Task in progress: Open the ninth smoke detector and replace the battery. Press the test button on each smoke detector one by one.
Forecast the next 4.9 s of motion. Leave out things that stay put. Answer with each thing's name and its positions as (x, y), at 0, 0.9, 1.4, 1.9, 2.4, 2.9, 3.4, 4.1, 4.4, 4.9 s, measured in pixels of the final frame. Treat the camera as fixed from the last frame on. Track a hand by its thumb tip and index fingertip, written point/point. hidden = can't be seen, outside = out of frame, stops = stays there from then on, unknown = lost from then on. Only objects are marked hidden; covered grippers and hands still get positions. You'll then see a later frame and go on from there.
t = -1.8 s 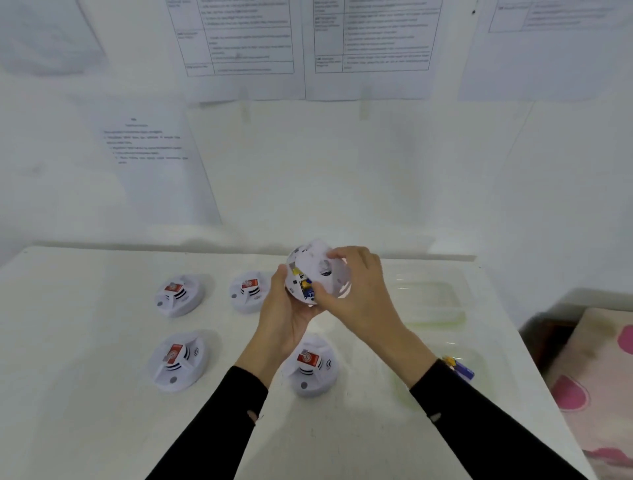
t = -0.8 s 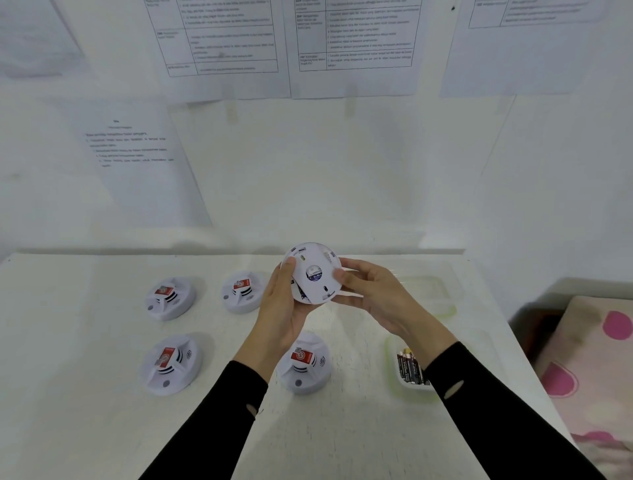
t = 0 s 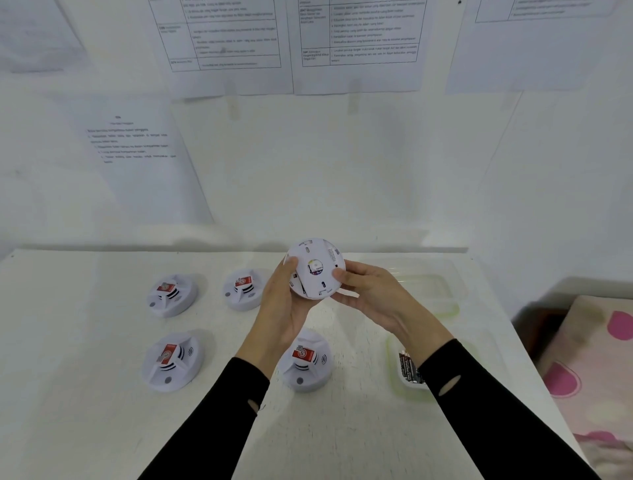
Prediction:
white smoke detector: (315, 268) (317, 268) (327, 274) (317, 270) (321, 267) (322, 263) (324, 276) (317, 292) stops
left hand: (299, 257)/(313, 249) (298, 255)/(319, 251) (314, 256)/(329, 255) (299, 252)/(314, 244) (301, 255)/(319, 243) (295, 251)/(307, 232) (278, 280)/(290, 272) (299, 296)/(296, 285) (304, 297)/(303, 282) (305, 295)/(304, 278)
right hand: (333, 272)/(325, 264) (329, 270)/(325, 261) (332, 278)/(337, 261) (303, 285)/(332, 255) (307, 283)/(336, 255) (335, 258)/(327, 254) (333, 272)/(335, 272) (328, 303)/(339, 292) (322, 311)/(335, 292) (322, 308)/(335, 276)

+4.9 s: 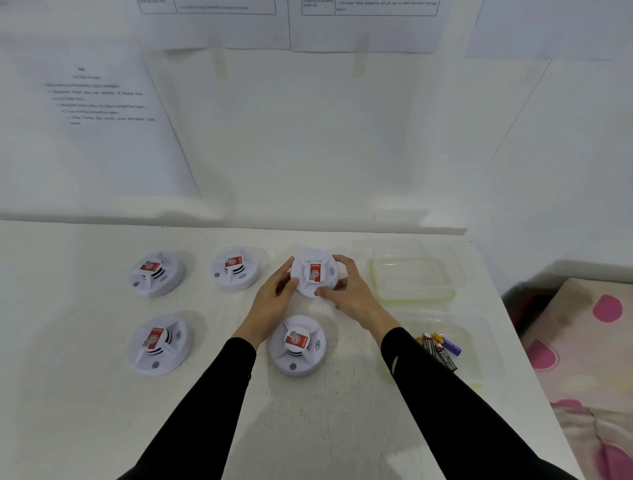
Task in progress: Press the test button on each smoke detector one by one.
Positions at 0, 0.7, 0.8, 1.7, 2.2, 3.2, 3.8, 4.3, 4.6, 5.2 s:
left hand: (299, 278)/(298, 259) (300, 278)/(300, 258) (300, 278)/(298, 258) (297, 279)/(294, 257) (297, 280)/(294, 257) (290, 279)/(288, 274) (241, 265)/(244, 254) (215, 246)/(217, 243) (211, 262)/(221, 259) (214, 270)/(217, 257)
right hand: (316, 291)/(330, 258) (317, 292)/(331, 259) (317, 291)/(331, 259) (333, 275)/(332, 259) (333, 276)/(332, 259) (329, 276)/(330, 272) (330, 267)/(322, 255) (241, 300)/(229, 287) (230, 281)/(251, 263) (227, 285)/(246, 254)

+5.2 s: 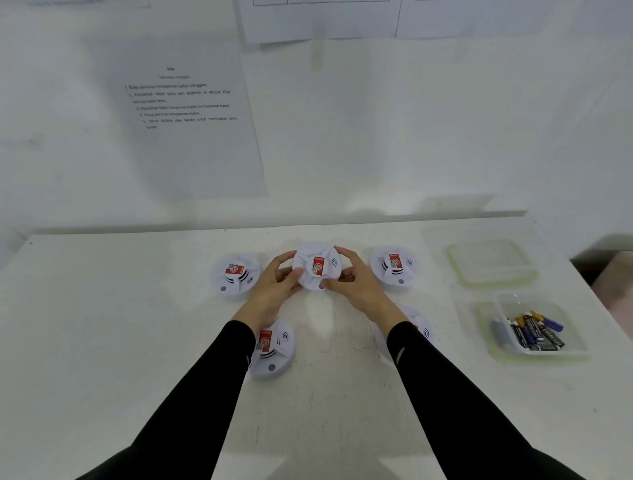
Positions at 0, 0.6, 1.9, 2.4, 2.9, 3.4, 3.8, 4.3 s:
left hand: (302, 269)/(300, 255) (302, 268)/(301, 253) (301, 269)/(301, 254) (301, 269)/(301, 255) (301, 269)/(301, 255) (306, 269)/(300, 257) (291, 258)/(289, 247) (214, 266)/(213, 264)
right hand: (321, 283)/(332, 250) (321, 282)/(333, 249) (336, 265)/(333, 251) (337, 265)/(334, 251) (337, 266)/(335, 250) (338, 268)/(339, 256) (345, 258)/(340, 246) (258, 285)/(249, 288)

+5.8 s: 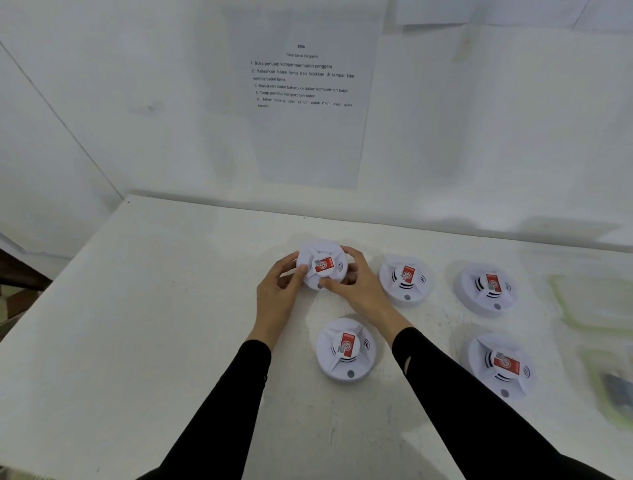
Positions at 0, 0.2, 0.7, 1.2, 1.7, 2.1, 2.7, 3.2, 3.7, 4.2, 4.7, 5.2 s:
white smoke detector: (346, 349) (346, 349) (346, 349) (346, 349) (346, 349) (346, 349) (346, 349) (346, 349) (346, 349) (346, 349) (359, 347) (388, 348)
left hand: (304, 266)/(300, 252) (304, 266)/(300, 253) (304, 265)/(300, 253) (304, 266)/(300, 253) (304, 266)/(300, 253) (304, 266)/(300, 253) (303, 265)/(300, 252) (304, 264)/(300, 252) (301, 267)/(299, 257) (300, 290)/(302, 281) (342, 350)/(337, 332) (371, 352)/(364, 326)
right hand: (320, 281)/(337, 248) (320, 281)/(338, 248) (320, 281)/(337, 249) (320, 281)/(339, 249) (320, 281)/(338, 248) (321, 279)/(336, 249) (343, 268)/(341, 248) (344, 270)/(342, 247) (344, 271)/(344, 253) (354, 283)/(350, 270) (368, 372)/(382, 330) (393, 376)/(411, 332)

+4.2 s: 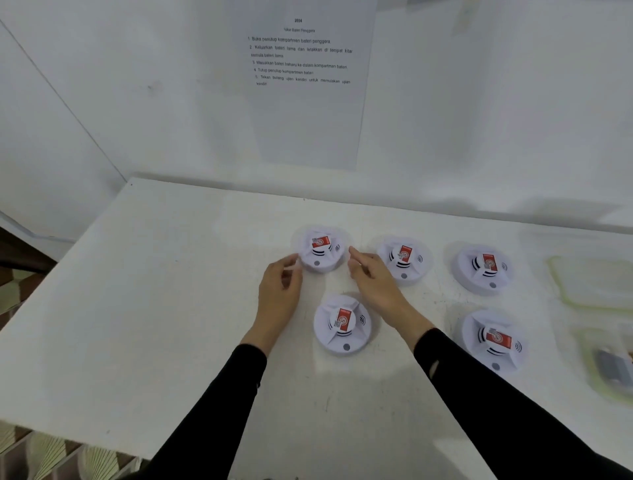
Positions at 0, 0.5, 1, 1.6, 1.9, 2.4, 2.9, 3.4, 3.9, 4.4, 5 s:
white smoke detector: (342, 325) (357, 324) (386, 325) stops
left hand: (299, 266)/(300, 258) (338, 323)/(334, 307) (366, 325)/(360, 300) stops
right hand: (351, 261)/(348, 248) (363, 343)/(377, 305) (386, 346)/(406, 307) (389, 347)/(406, 308) (389, 348)/(407, 309) (389, 346)/(406, 309) (410, 335)/(408, 307) stops

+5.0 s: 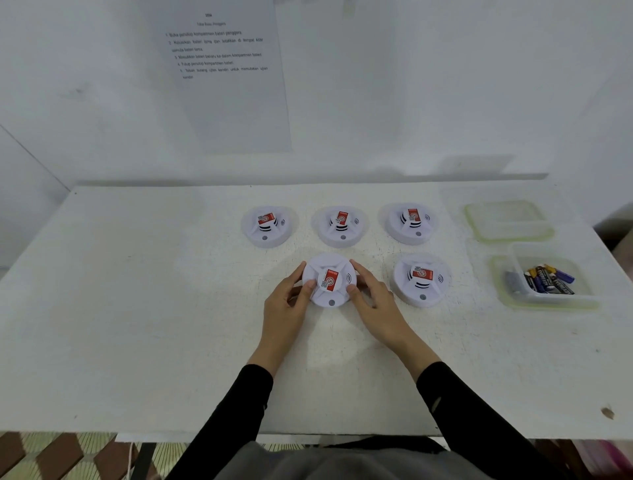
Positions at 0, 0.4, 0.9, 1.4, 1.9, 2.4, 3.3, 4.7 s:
white smoke detector: (329, 280) (325, 281) (298, 281) (288, 283) stops
left hand: (310, 282)/(304, 263) (304, 283)/(298, 263) (278, 280)/(276, 271) (343, 260)/(347, 254) (400, 264)/(402, 267) (395, 267)/(389, 254) stops
right hand: (349, 284)/(344, 261) (343, 284)/(342, 261) (317, 279)/(317, 261) (396, 275)/(381, 259) (429, 291)/(434, 262) (423, 286)/(429, 250) (419, 286)/(427, 249) (439, 270)/(429, 250)

